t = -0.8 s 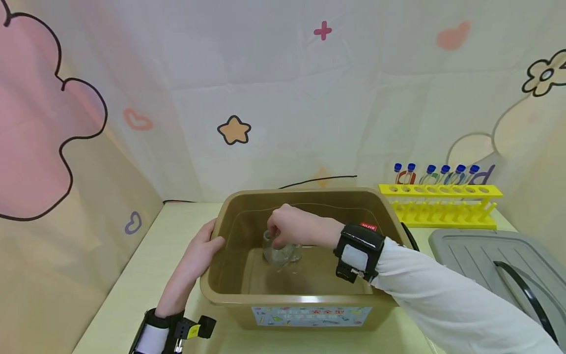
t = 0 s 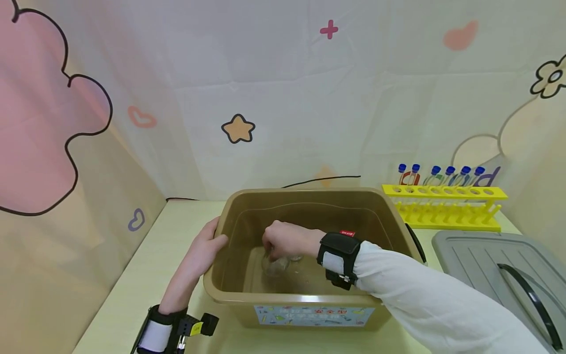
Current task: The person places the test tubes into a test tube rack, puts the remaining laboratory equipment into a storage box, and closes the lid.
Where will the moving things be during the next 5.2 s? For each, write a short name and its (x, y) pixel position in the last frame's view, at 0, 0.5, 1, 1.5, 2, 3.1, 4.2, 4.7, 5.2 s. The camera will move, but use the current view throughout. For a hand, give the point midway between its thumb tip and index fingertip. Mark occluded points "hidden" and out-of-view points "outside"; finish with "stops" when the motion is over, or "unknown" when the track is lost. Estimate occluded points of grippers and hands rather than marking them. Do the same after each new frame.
right hand: (273, 252) (273, 258) (273, 256) (274, 233) (305, 193) (408, 207) unknown

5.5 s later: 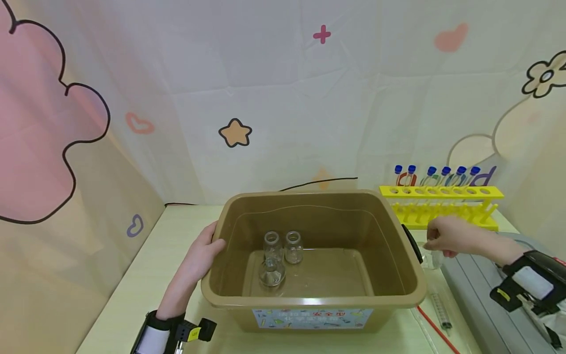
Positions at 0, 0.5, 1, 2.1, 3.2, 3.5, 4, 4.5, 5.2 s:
small clear glass flask: (432, 257) (435, 217) (410, 197) (310, 239) (298, 267) (296, 270) (296, 274) stops
right hand: (419, 243) (431, 209) (407, 186) (309, 225) (300, 256) (301, 259) (301, 262) (298, 259) (301, 226)

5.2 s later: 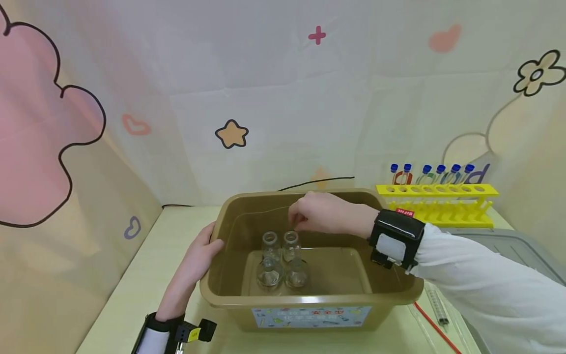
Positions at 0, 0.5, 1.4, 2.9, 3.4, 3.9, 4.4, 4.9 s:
clear plastic dropper pipette: (425, 332) (425, 332) (425, 332) (425, 332) (427, 308) (428, 282) (428, 223) (367, 212)
right hand: (298, 225) (337, 189) (418, 213) unknown

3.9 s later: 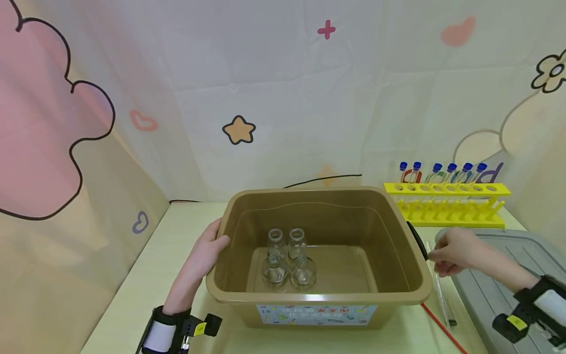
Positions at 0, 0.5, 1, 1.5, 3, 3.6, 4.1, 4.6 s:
clear plastic dropper pipette: (438, 284) (440, 224) (378, 213) (332, 234) (322, 269) stops
right hand: (427, 252) (428, 203) (372, 186) (334, 209) (328, 252) (331, 258) unknown

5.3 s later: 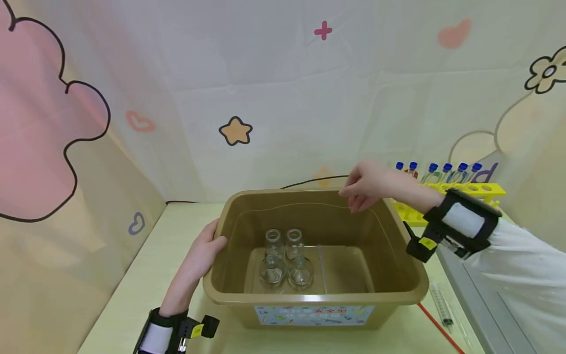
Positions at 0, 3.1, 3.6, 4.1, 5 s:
clear plastic dropper pipette: (463, 331) hidden (452, 243) (405, 216) (331, 242)

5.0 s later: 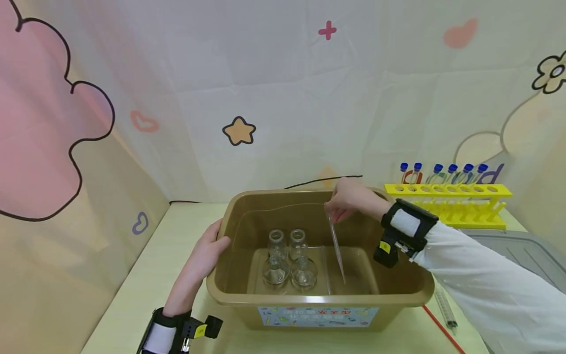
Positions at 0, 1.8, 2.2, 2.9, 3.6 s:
clear plastic dropper pipette: (336, 243) (333, 271) stops
right hand: (330, 210) (334, 247) (332, 247) unknown

